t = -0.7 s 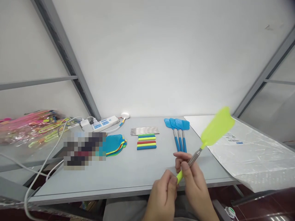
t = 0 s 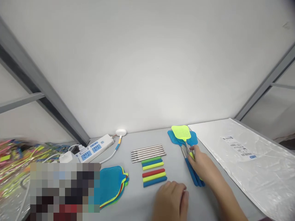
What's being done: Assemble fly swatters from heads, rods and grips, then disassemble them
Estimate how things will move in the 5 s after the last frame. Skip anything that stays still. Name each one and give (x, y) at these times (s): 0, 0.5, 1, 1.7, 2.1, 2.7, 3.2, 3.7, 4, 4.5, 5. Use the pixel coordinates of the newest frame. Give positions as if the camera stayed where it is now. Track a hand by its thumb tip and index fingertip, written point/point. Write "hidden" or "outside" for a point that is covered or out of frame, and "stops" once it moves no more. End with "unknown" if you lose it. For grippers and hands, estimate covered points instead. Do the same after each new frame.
assembled yellow fly swatter: (187, 147) (186, 149) (187, 150) (189, 154) stops
yellow swatter head: hidden hidden hidden hidden hidden hidden (119, 179) (163, 170) (131, 194) (119, 197) (116, 206)
yellow grip: (154, 177) (154, 177) (154, 177) (154, 177) (154, 177) (154, 177) (154, 177) (154, 177) (154, 177) (155, 179) (160, 176)
blue swatter head: (109, 185) (109, 185) (109, 185) (109, 185) (109, 185) (114, 186) (114, 186) (117, 183) (121, 181) stops
right hand: (190, 154)/(190, 151) (190, 157)/(188, 157) (193, 156)/(190, 154) (161, 191)/(157, 190) (130, 183)/(130, 179) (124, 185)/(125, 184) (128, 171)/(134, 172) (178, 171)/(181, 172) (148, 209)/(157, 208) (162, 174)/(162, 179) (166, 180)/(165, 180)

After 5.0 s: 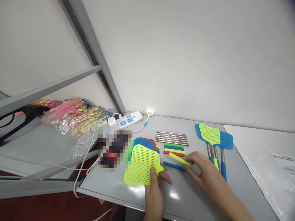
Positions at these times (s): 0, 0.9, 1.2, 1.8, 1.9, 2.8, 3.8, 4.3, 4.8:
yellow swatter head: (143, 165) (135, 160) (125, 156) (129, 158) (129, 159) outside outside outside (173, 216)
yellow grip: (180, 160) (158, 197) (147, 193) (150, 193) (151, 198) outside outside outside outside
metal telescopic rod: hidden hidden (169, 133) (172, 122) (182, 128) outside hidden hidden outside
left hand: (153, 167)/(159, 164) (136, 164)/(146, 189) (127, 160)/(138, 180) (132, 162)/(152, 163) (131, 166)/(151, 162) outside outside outside outside/(182, 216)
right hand: (186, 165)/(184, 165) (169, 188)/(167, 188) (172, 132)/(172, 134) (173, 126)/(173, 127) (178, 132)/(175, 134) outside unknown

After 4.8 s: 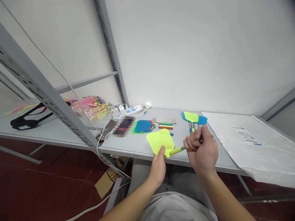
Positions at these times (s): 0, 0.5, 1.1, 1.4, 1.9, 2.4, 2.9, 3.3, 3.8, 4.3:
yellow swatter head: (160, 142) (150, 129) (151, 130) (151, 129) (142, 121) (143, 137) (142, 142) (141, 144) (156, 141) (132, 138)
yellow grip: (175, 152) (171, 138) (170, 138) (170, 139) hidden hidden hidden hidden hidden (179, 168)
metal telescopic rod: (191, 142) (177, 128) (174, 129) (173, 130) (170, 136) (171, 158) (172, 165) (173, 165) (180, 165) (162, 157)
left hand: (163, 146)/(166, 144) (153, 131)/(158, 130) (154, 131)/(157, 131) (154, 131)/(158, 131) (147, 125)/(155, 123) (151, 144)/(163, 144) (152, 151)/(163, 149) (158, 152)/(166, 152) (169, 152)/(179, 156) (144, 144)/(155, 144)
right hand: (205, 126)/(197, 139) (173, 118)/(171, 128) (170, 122)/(171, 131) (168, 124)/(169, 131) (172, 139)/(169, 140) (176, 165)/(171, 164) (178, 170)/(172, 169) (180, 171)/(175, 171) (182, 168)/(175, 170) (180, 170)/(177, 176)

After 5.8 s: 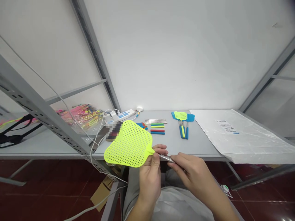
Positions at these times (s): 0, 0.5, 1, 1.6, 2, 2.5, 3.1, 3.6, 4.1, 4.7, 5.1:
yellow swatter head: (129, 144) (145, 143) (132, 140) (111, 134) (21, 146) (79, 132) outside outside outside outside (0, 140)
yellow grip: hidden hidden hidden hidden hidden (218, 166) (206, 154) (214, 153) (200, 156) (193, 148) (195, 151)
metal telescopic rod: (167, 158) (175, 156) (169, 156) (158, 154) (129, 159) (150, 149) (108, 155) (108, 159) (93, 157) (99, 152) (113, 147)
left hand: (156, 152)/(164, 153) (164, 150)/(172, 149) (151, 147)/(157, 149) (161, 152)/(171, 157) (92, 152)/(109, 155) (157, 148)/(168, 151) (82, 153)/(99, 157) (72, 161)/(96, 157) (114, 159)/(130, 161) (107, 152)/(121, 149) (133, 146)/(142, 148)
right hand: (171, 164)/(172, 169) (178, 163)/(174, 160) (181, 163)/(184, 174) (177, 165)/(178, 172) (177, 170)/(180, 176) (180, 160)/(175, 156) (177, 157)/(183, 160) (181, 158)/(192, 158) (173, 157)/(180, 160) (188, 150)/(189, 149) (188, 152)/(191, 152)

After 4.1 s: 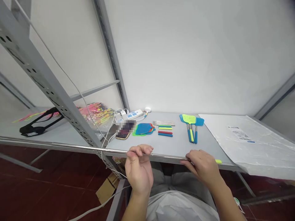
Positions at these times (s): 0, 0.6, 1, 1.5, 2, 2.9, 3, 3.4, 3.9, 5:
yellow swatter head: (28, 137) (36, 131) (41, 127) (49, 127) (59, 143) (138, 148) (137, 147) (132, 143) (147, 146) (202, 111)
yellow grip: (212, 161) (204, 152) (206, 155) (193, 158) (216, 155) (202, 152) (204, 151) (207, 156) (187, 160) (199, 139)
metal telescopic rod: (108, 150) (114, 147) (126, 143) (126, 144) (143, 148) (173, 150) (174, 149) (177, 150) (175, 155) (201, 123)
left hand: (129, 154)/(142, 158) (122, 146)/(134, 145) (144, 144)/(152, 147) (172, 151)/(182, 151) (107, 145)/(124, 137) (146, 147)/(153, 145) (146, 146)/(152, 145) (136, 143)/(140, 137) (154, 146)/(159, 143) (192, 136)/(193, 129)
right hand: (182, 159)/(189, 163) (198, 154)/(199, 153) (199, 156)/(202, 156) (186, 160)/(189, 159) (209, 157)/(210, 156) (195, 153)/(198, 152) (197, 153)/(199, 153) (204, 157)/(201, 155) (184, 161)/(184, 161) (200, 127)/(198, 129)

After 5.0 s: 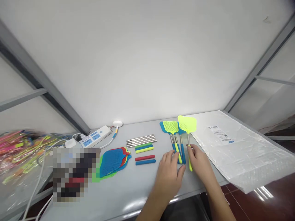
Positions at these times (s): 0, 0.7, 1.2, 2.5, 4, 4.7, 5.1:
yellow swatter head: (187, 124) (176, 123) (177, 124) (175, 128) stops
yellow grip: (190, 163) (181, 148) (182, 149) (178, 149) (141, 164) stops
metal telescopic rod: (189, 140) (179, 135) (179, 136) (178, 139) stops
blue grip: (146, 162) (146, 162) (146, 162) (149, 164) (143, 172) (140, 178) (136, 185)
metal telescopic rod: hidden hidden hidden hidden (146, 132) (149, 158) (149, 156)
left hand: (184, 166)/(181, 153) (184, 167)/(181, 152) (180, 163)/(181, 151) (152, 165)/(156, 158) (141, 173)/(143, 167) (140, 177)/(142, 173) (112, 168)/(126, 167)
right hand: (189, 146)/(186, 146) (180, 142)/(180, 138) (180, 143)/(180, 139) (176, 147)/(176, 145) (143, 136)/(144, 135) (140, 158)/(137, 163) (144, 154)/(136, 160)

